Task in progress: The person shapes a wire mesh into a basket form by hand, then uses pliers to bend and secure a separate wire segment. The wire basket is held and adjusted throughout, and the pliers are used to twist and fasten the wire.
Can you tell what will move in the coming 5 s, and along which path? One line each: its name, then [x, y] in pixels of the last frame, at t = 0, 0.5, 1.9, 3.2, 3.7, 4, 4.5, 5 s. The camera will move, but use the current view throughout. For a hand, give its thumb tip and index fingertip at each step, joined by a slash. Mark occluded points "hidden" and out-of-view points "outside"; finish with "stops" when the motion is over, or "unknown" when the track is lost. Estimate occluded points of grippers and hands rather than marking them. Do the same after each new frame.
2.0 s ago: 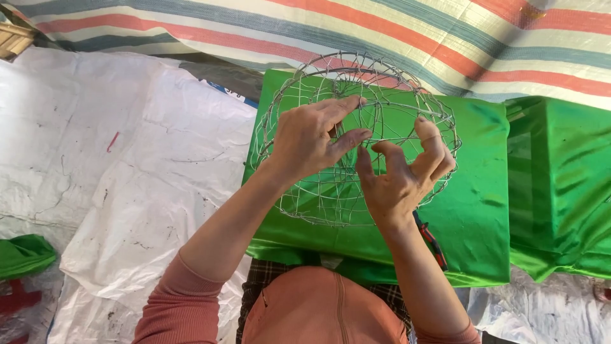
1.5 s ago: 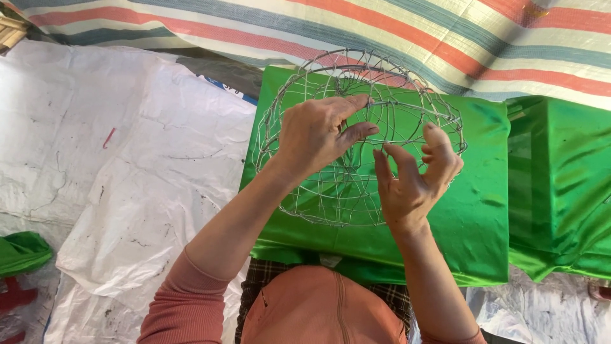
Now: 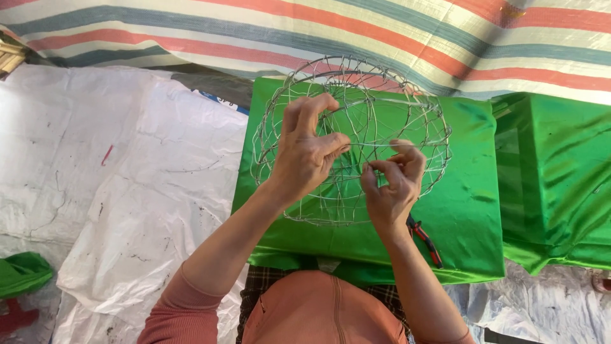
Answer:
round wire mesh basket: [351, 140] [351, 145] [367, 144] [363, 147] [365, 148] [367, 148] [363, 149] [359, 148]
left hand: [353, 140]/[344, 142] [348, 152]/[343, 154] [355, 134]/[360, 132] [360, 154]/[365, 131] [367, 155]/[366, 146] [369, 172]/[371, 164] [361, 165]/[365, 163] [350, 157]/[357, 146]
right hand: [369, 166]/[372, 170] [410, 152]/[417, 155] [377, 153]/[372, 151] [369, 154]/[374, 158] [377, 157]/[379, 159] [383, 156]/[384, 157] [378, 161]/[379, 166] [398, 169]/[393, 162]

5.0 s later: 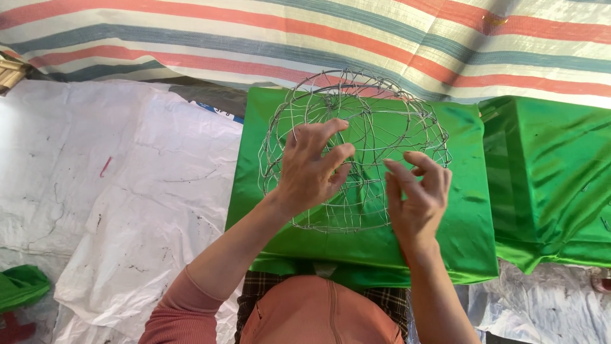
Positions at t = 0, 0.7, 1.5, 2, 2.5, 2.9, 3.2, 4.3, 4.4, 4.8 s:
left hand: [345, 160]/[352, 149] [342, 177]/[359, 158] [343, 157]/[349, 148] [347, 161]/[352, 150] [346, 156]/[356, 154] [352, 157]/[354, 156] [359, 156]/[356, 157] [360, 162]/[360, 159] stops
right hand: [393, 171]/[388, 164] [367, 181]/[370, 186] [392, 167]/[393, 161] [384, 174]/[384, 177] [385, 183]/[380, 180] [383, 182]/[379, 180] [366, 177]/[373, 170] [372, 173]/[388, 182] [371, 171]/[383, 176] [365, 170]/[375, 175]

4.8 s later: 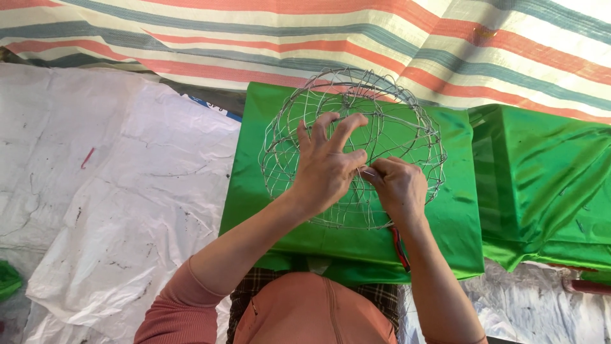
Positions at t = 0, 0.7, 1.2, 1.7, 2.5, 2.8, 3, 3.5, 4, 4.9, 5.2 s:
round wire mesh basket: [352, 148] [358, 148] [358, 150] [357, 153] [364, 158] [367, 162] [369, 164] [371, 164] [375, 156] stops
left hand: [362, 160]/[357, 161] [361, 161]/[364, 160] [361, 162]/[365, 160] [372, 160]/[364, 158] [368, 155]/[389, 152] [369, 159]/[373, 142] [370, 165]/[375, 139] [365, 158]/[368, 115] [375, 146]/[375, 103] [374, 173]/[375, 163] [376, 174]/[375, 166]
right hand: [361, 170]/[371, 176] [364, 172]/[372, 173] [387, 159]/[377, 158] [386, 171]/[383, 162] [434, 166]/[437, 153] [419, 169]/[439, 167] [425, 170]/[447, 170] [429, 167]/[447, 174] [418, 167]/[441, 152] [379, 184]/[385, 190] [371, 185]/[384, 180]

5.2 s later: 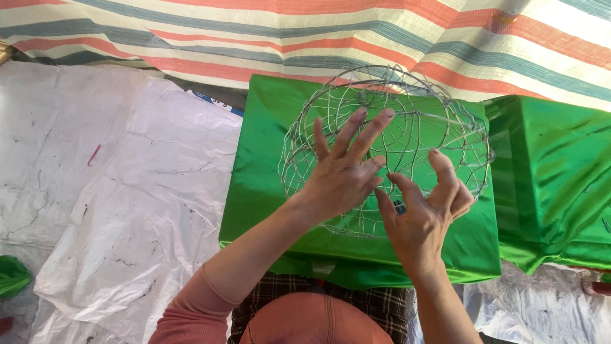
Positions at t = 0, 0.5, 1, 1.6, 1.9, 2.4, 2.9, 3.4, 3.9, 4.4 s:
left hand: [384, 171]/[383, 163] [392, 151]/[395, 150] [402, 153]/[399, 139] [392, 157]/[410, 152] [387, 163]/[382, 163] [376, 162]/[375, 166] [384, 158]/[383, 158] [392, 162]/[386, 161] [384, 158]/[391, 156] [388, 161]/[389, 159]
right hand: [379, 183]/[393, 178] [403, 187]/[398, 178] [408, 192]/[404, 183] [401, 196]/[406, 188] [385, 196]/[389, 179] [393, 170]/[400, 178] [390, 178]/[397, 180] [388, 172]/[398, 177] [392, 171]/[403, 178] [389, 172]/[397, 177]

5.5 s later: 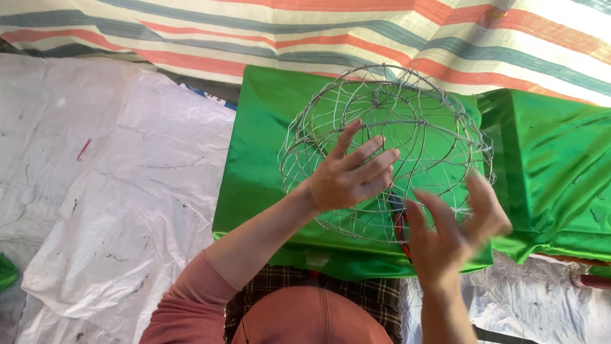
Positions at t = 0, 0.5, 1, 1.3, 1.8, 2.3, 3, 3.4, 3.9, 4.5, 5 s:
round wire mesh basket: [386, 153] [387, 148] [392, 147] [398, 148] [399, 154] [403, 159] [408, 159] [410, 159] [412, 157] [406, 157] [401, 139]
left hand: [396, 169]/[392, 169] [394, 166]/[381, 162] [399, 170]/[379, 164] [405, 174]/[390, 167] [398, 173]/[399, 168] [399, 192]/[404, 178] [391, 172]/[432, 188] [383, 175]/[419, 188] [401, 144]/[406, 120] [399, 146]/[384, 151] [410, 142]/[395, 146]
right hand: [407, 200]/[418, 192] [377, 205]/[388, 175] [362, 202]/[362, 162] [384, 196]/[379, 176] [392, 192]/[392, 193] [383, 197]/[377, 207] [402, 203]/[395, 209] [413, 194]/[412, 230] [411, 195]/[407, 220] [426, 135]/[433, 117] [428, 120]/[414, 125]

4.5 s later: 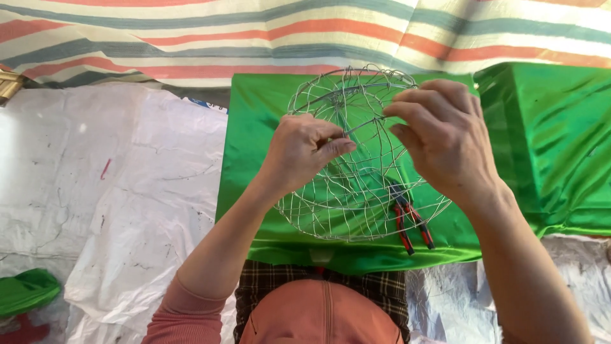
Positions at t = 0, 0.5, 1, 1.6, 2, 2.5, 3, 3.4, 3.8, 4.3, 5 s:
round wire mesh basket: [368, 153] [361, 135] [373, 133] [379, 128] [380, 139] [377, 140] [378, 144] [383, 147] [374, 142] [369, 119] [343, 80]
left hand: [357, 144]/[347, 149] [369, 137]/[356, 142] [371, 138]/[354, 143] [372, 138]/[353, 146] [371, 141]/[360, 145] [367, 145]/[362, 141] [367, 143]/[361, 141] [350, 138]/[347, 120] [348, 141]/[332, 142] [347, 116]/[346, 113] [385, 63]/[374, 35]
right hand: [386, 128]/[389, 109] [387, 111]/[374, 119] [362, 182]/[367, 171] [386, 203]/[380, 195] [370, 186]/[347, 185] [358, 194]/[350, 193] [365, 195]/[347, 197] [379, 200]/[368, 194] [477, 141]/[453, 139] [362, 163]/[409, 113] [364, 104]/[402, 37]

